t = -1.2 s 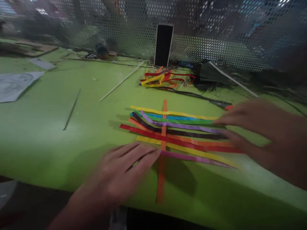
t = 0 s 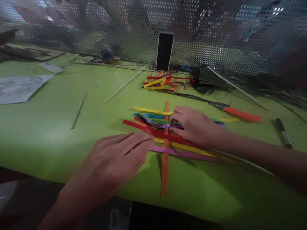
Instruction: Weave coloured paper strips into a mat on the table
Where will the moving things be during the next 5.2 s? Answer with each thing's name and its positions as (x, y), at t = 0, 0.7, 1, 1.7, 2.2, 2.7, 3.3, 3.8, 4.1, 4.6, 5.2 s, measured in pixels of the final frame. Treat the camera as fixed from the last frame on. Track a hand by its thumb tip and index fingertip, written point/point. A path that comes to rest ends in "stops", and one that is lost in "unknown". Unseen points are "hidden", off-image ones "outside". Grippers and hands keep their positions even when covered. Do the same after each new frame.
yellow paper strip: (166, 113) (166, 113) (166, 113) (166, 113) (166, 113) (166, 113) (177, 112) (174, 108) (178, 109) (181, 111) (180, 101)
lavender paper strip: (173, 126) (173, 126) (173, 126) (173, 126) (172, 124) (173, 124) (182, 127) stops
black paper strip: (161, 128) (161, 128) (161, 128) (161, 128) (172, 129) (173, 129) (182, 131) stops
orange paper strip: (140, 123) (140, 123) (140, 123) (140, 123) (176, 137) (176, 135) (182, 136) stops
red paper strip: (174, 138) (174, 138) (174, 138) (177, 142) (177, 142) (181, 144) stops
orange paper strip: (166, 146) (166, 146) (166, 146) (165, 155) stops
left hand: (144, 149)/(154, 143) (153, 146)/(161, 142) (156, 145)/(164, 142) (155, 147)/(164, 144) (156, 147)/(162, 145) (157, 148)/(162, 147) (159, 145)/(164, 139) (159, 144)/(162, 140) (158, 144)/(162, 140) stops
right hand: (171, 126)/(173, 125) (171, 125)/(171, 125) (171, 126)/(172, 124) (172, 125)/(170, 120) (173, 125)/(169, 123) (175, 125)/(170, 123) (181, 110)/(177, 110) (177, 109)/(175, 108) (181, 110)/(178, 109) (184, 114)/(180, 112) (220, 101)/(214, 103)

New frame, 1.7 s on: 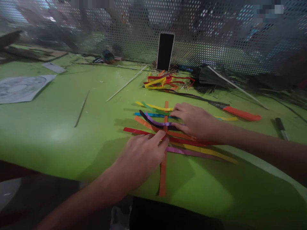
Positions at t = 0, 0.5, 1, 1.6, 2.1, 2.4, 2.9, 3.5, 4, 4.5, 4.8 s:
yellow paper strip: (168, 109) (168, 109) (168, 109) (177, 110) (174, 107) (178, 108) (181, 111) (180, 100) stops
lavender paper strip: (170, 124) (172, 123) (173, 123) (182, 125) stops
black paper strip: (173, 128) (172, 128) (173, 128) (182, 130) stops
long pale stick: (237, 88) (237, 88) (237, 88) (237, 88) (237, 88) (237, 88) (237, 88) (237, 88) (237, 88) (237, 88) (220, 65)
right hand: (172, 124)/(170, 119) (173, 124)/(169, 122) (175, 123)/(170, 122) (181, 110)/(177, 109) (177, 109)/(175, 108) (181, 109)/(178, 109) (184, 114)/(180, 111) (220, 100)/(214, 103) (233, 92)/(229, 95) (246, 57)/(244, 60) (211, 71)/(213, 68)

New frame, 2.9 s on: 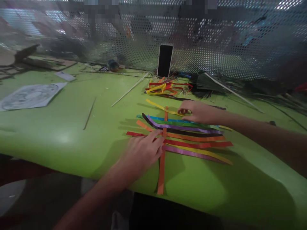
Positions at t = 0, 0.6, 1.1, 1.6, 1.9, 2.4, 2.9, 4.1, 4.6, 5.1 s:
yellow paper strip: (179, 114) (178, 105) (178, 105) (178, 105) (178, 105) (178, 105) (178, 105) (178, 105) (178, 105) (174, 104)
long pale stick: (234, 93) (234, 93) (234, 93) (234, 93) (214, 73) (219, 69) (237, 88) (234, 85) (227, 78) (240, 91)
right hand: (182, 117)/(179, 115) (217, 104)/(212, 107) (228, 97)/(225, 100) (238, 65)/(237, 68) (207, 77)/(209, 75) (207, 76)/(207, 79) (224, 73)/(221, 74) (227, 82)/(232, 78) (224, 78)/(222, 78) (173, 106)/(172, 105)

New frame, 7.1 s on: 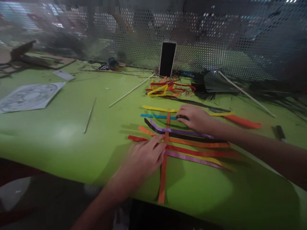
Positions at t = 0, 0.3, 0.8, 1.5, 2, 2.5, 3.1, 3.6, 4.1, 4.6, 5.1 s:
green paper strip: (179, 127) (179, 127) (165, 126) (171, 124) (170, 124) (174, 125) (175, 120) (167, 120) stops
lavender paper strip: (183, 133) (183, 133) (183, 133) (183, 133) (183, 133) (183, 133) (183, 133) (171, 130) (171, 128) (182, 116) (172, 133)
right hand: (178, 119)/(176, 119) (176, 116)/(175, 115) (176, 125)/(170, 128) (174, 128)/(171, 129) (173, 129)/(173, 131) (176, 125)/(175, 125) (176, 120)/(174, 121) (171, 133)/(169, 131) (174, 129)/(171, 129) (185, 119)/(182, 118) (176, 134)/(170, 134)

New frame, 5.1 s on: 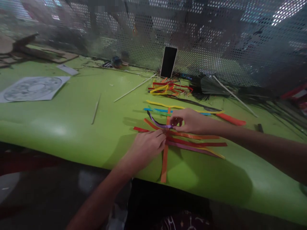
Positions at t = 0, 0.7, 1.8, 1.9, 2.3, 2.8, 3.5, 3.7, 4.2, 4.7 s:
green paper strip: (168, 115) (168, 115) (168, 115) (168, 115) (168, 115) (171, 115) (170, 115) (171, 116) (181, 116) (181, 116)
lavender paper strip: (172, 127) (169, 122) (168, 118) (170, 124) (178, 127) stops
black paper strip: (159, 124) (176, 120) (160, 116) (179, 121) stops
left hand: (162, 139)/(164, 139) (162, 140)/(163, 141) (161, 141)/(166, 137) (161, 141)/(164, 139) (162, 140)/(166, 138) (163, 140)/(168, 136) (163, 140)/(168, 136) (164, 140)/(168, 136) (164, 139)/(169, 135) (148, 153)/(158, 149)
right hand: (176, 127)/(171, 127) (172, 123)/(169, 124) (168, 119)/(166, 119) (171, 123)/(170, 123) (175, 117)/(175, 117) (176, 115)/(172, 116) (176, 117)/(173, 121) (177, 116)/(173, 119) (182, 114)/(179, 114) (223, 124)/(216, 121)

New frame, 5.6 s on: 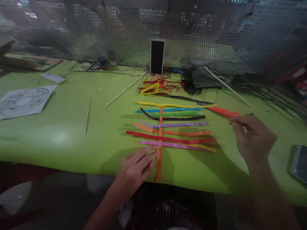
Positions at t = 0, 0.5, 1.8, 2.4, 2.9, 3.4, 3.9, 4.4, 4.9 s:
yellow paper strip: (176, 106) (176, 106) (176, 106) (176, 106) (176, 106) (176, 106) (176, 106) (160, 105) (166, 108)
yellow paper strip: (197, 146) hidden (165, 140) (165, 140) (179, 143) stops
pink paper strip: (175, 146) (174, 146) (168, 144) (168, 145) (176, 147) stops
left hand: (151, 158)/(158, 154) (152, 150)/(157, 144) (154, 149)/(159, 144) (153, 149)/(158, 145) (147, 143)/(155, 138) (163, 107)/(166, 107) (161, 128)/(160, 129) (164, 177)/(163, 169) (164, 176)/(164, 169)
right hand: (233, 121)/(230, 120) (187, 154)/(177, 149) (171, 149)/(168, 140) (173, 150)/(167, 143) (212, 125)/(203, 119) (192, 114)/(188, 115) (171, 102)/(167, 103) (165, 103)/(160, 105) (168, 105)/(165, 103)

